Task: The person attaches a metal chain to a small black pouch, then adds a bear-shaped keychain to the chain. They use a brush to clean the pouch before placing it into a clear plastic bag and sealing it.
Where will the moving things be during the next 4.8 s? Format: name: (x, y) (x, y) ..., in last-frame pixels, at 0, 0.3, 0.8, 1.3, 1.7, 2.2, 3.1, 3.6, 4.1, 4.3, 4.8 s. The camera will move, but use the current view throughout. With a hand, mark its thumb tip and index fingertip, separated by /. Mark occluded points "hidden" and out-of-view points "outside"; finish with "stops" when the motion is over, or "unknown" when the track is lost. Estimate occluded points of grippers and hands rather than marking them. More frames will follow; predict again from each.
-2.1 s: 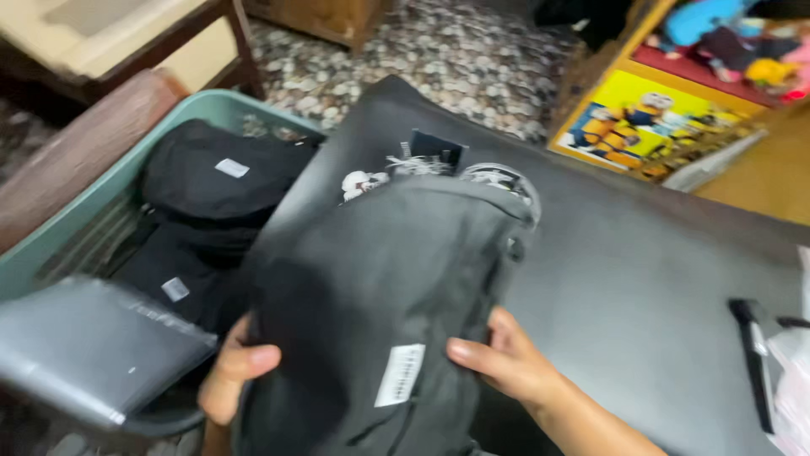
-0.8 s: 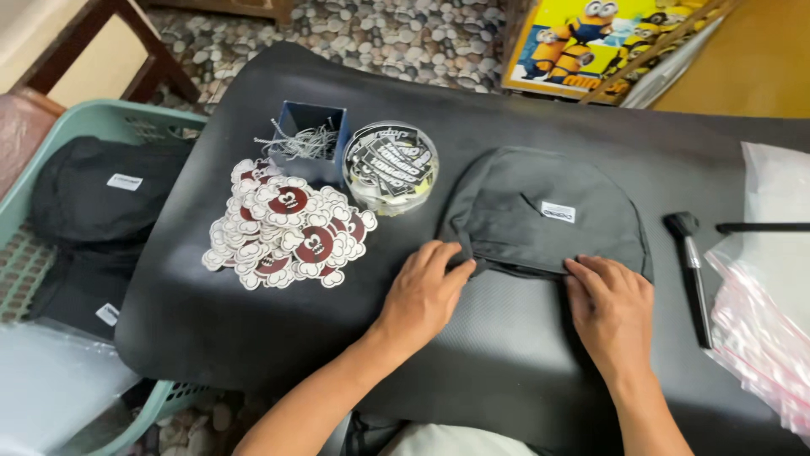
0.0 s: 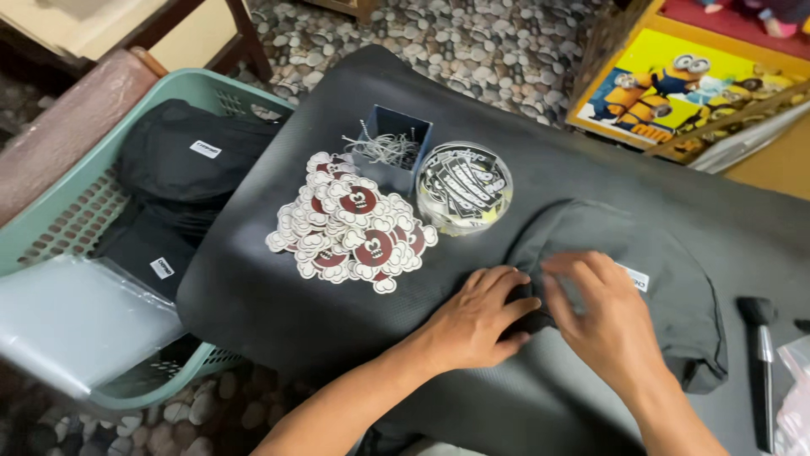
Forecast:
small black pouch with white label: (618, 291) (616, 291) (620, 292) (618, 289) (617, 282) (634, 283) (632, 289) (631, 290) (628, 289) (624, 288) (622, 286)
metal ball chain: hidden hidden hidden (417, 86) (579, 202) (610, 245) (569, 285) (570, 279) (564, 278) (557, 284) (552, 282)
left hand: (523, 336)/(536, 302) (523, 337)/(530, 304) (521, 337)/(523, 314) (523, 336)/(531, 304) (528, 334)/(536, 305) (529, 327)/(543, 298) (530, 310)/(533, 303) (545, 311)/(534, 300) (546, 292)/(538, 297) (533, 286)/(521, 288) (544, 291)/(533, 290)
right hand: (547, 284)/(546, 269) (431, 181)/(433, 177) (391, 148)/(392, 154) (438, 68)/(435, 82) (592, 189)/(598, 178) (632, 258)/(638, 244) (543, 327)/(553, 322) (558, 301)/(566, 298) (548, 307)/(553, 291) (536, 311)/(544, 296) (525, 309)/(537, 298)

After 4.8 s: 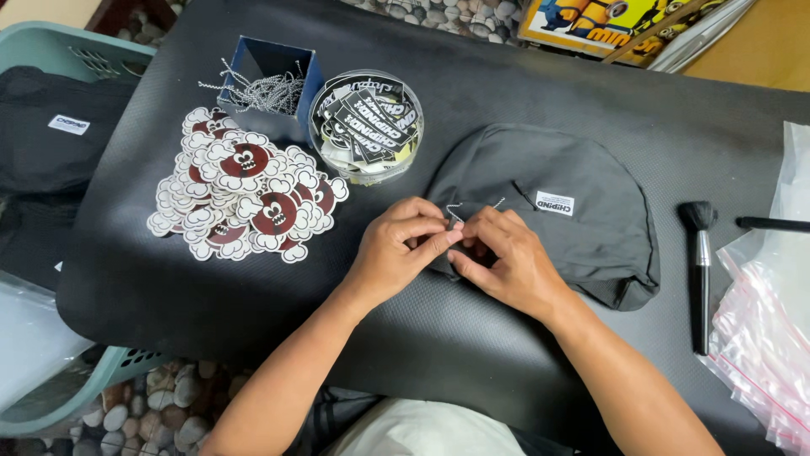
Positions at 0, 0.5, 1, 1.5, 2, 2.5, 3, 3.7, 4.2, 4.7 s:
metal ball chain: (473, 219) (472, 213) (470, 212) (472, 210) (472, 209) (471, 200) (470, 204) (473, 212) stops
left hand: (460, 232)/(451, 232) (461, 231)/(460, 222) (458, 230)/(460, 215) (453, 245)/(453, 213) (436, 237)/(446, 231) (445, 233)/(436, 229) (437, 223)/(433, 220) stops
right hand: (448, 254)/(459, 240) (443, 245)/(460, 239) (445, 242)/(455, 238) (458, 231)/(461, 234) (465, 223)/(466, 229) (472, 215)/(458, 212) (484, 212)/(479, 203) (479, 225)/(480, 215) (491, 215)/(477, 207) (477, 223)/(473, 213)

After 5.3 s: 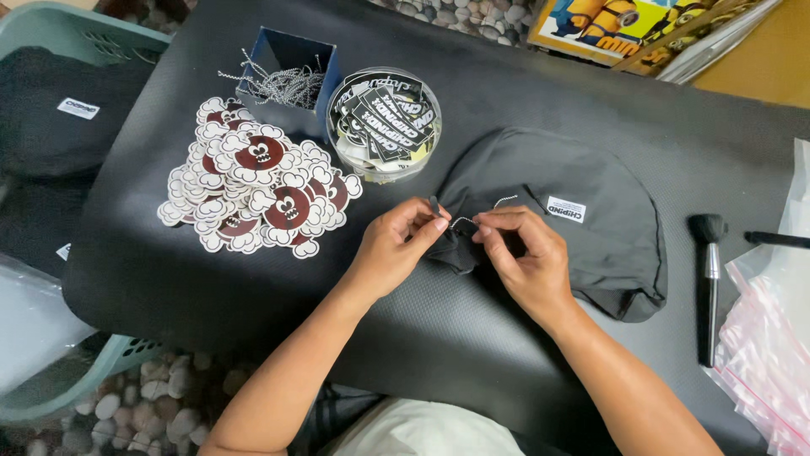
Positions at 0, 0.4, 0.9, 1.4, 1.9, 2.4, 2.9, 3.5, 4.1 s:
right hand: (483, 226)/(481, 220) (467, 233)/(474, 229) (472, 228)/(465, 220) (483, 225)/(475, 219) (470, 231)/(472, 226) (467, 230)/(468, 227) (464, 235)/(464, 234) stops

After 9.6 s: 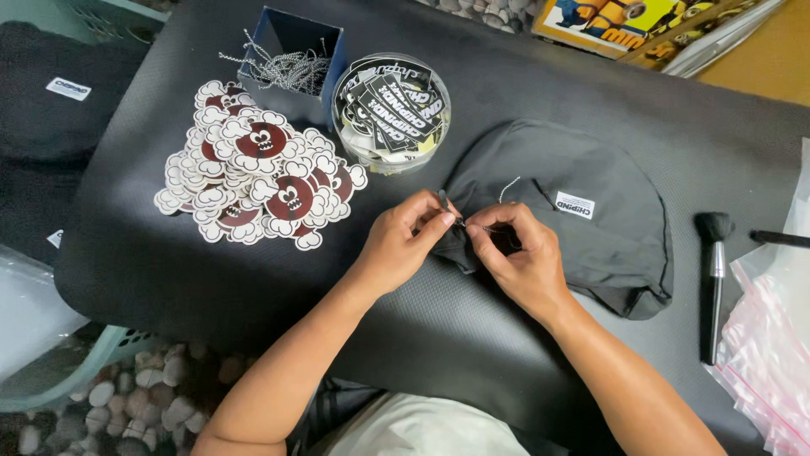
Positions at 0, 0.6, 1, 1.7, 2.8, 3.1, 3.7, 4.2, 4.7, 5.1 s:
metal ball chain: (491, 218) (493, 218) (493, 218) (492, 219) (494, 217) (499, 223) (491, 235) (498, 226) (488, 225) (484, 225)
left hand: (456, 216)/(452, 216) (457, 218)/(453, 216) (458, 219)/(454, 216) (456, 228)/(455, 220) (447, 221)/(473, 221) (458, 231)/(475, 251) (462, 206)/(483, 194) (489, 180)/(502, 167) (486, 184)/(493, 176) (481, 181)/(488, 175)
right hand: (469, 226)/(478, 224) (470, 227)/(476, 222) (468, 228)/(474, 223) (466, 232)/(475, 223) (486, 229)/(489, 218) (508, 223)/(505, 214) (515, 236)/(511, 221) (528, 213)/(524, 205) (528, 204)/(520, 191) (540, 198)/(537, 180)

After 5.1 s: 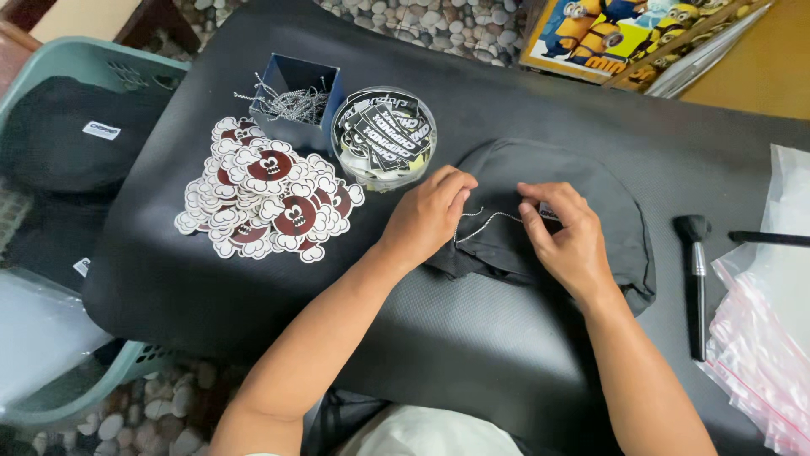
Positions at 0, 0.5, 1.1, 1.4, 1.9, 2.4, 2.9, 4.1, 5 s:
maroon and white bear-shaped keychain tag: (270, 166) (270, 166) (267, 166) (272, 171) (279, 186) (377, 202) (526, 195) (519, 174) (509, 172)
left hand: (467, 193)/(474, 188) (470, 209)/(468, 195) (276, 200)/(271, 180) (278, 197)/(277, 186) (285, 205)/(281, 203) (358, 222)/(364, 224) (503, 184)/(515, 152) (483, 211)/(488, 205) (493, 205)/(490, 203)
right hand: (523, 206)/(518, 190) (524, 205)/(519, 191) (518, 207)/(513, 197) (517, 208)/(513, 198) (514, 210)/(511, 201) (526, 201)/(521, 183) (551, 193)/(548, 173) (532, 193)/(537, 180) (521, 197)/(524, 185)

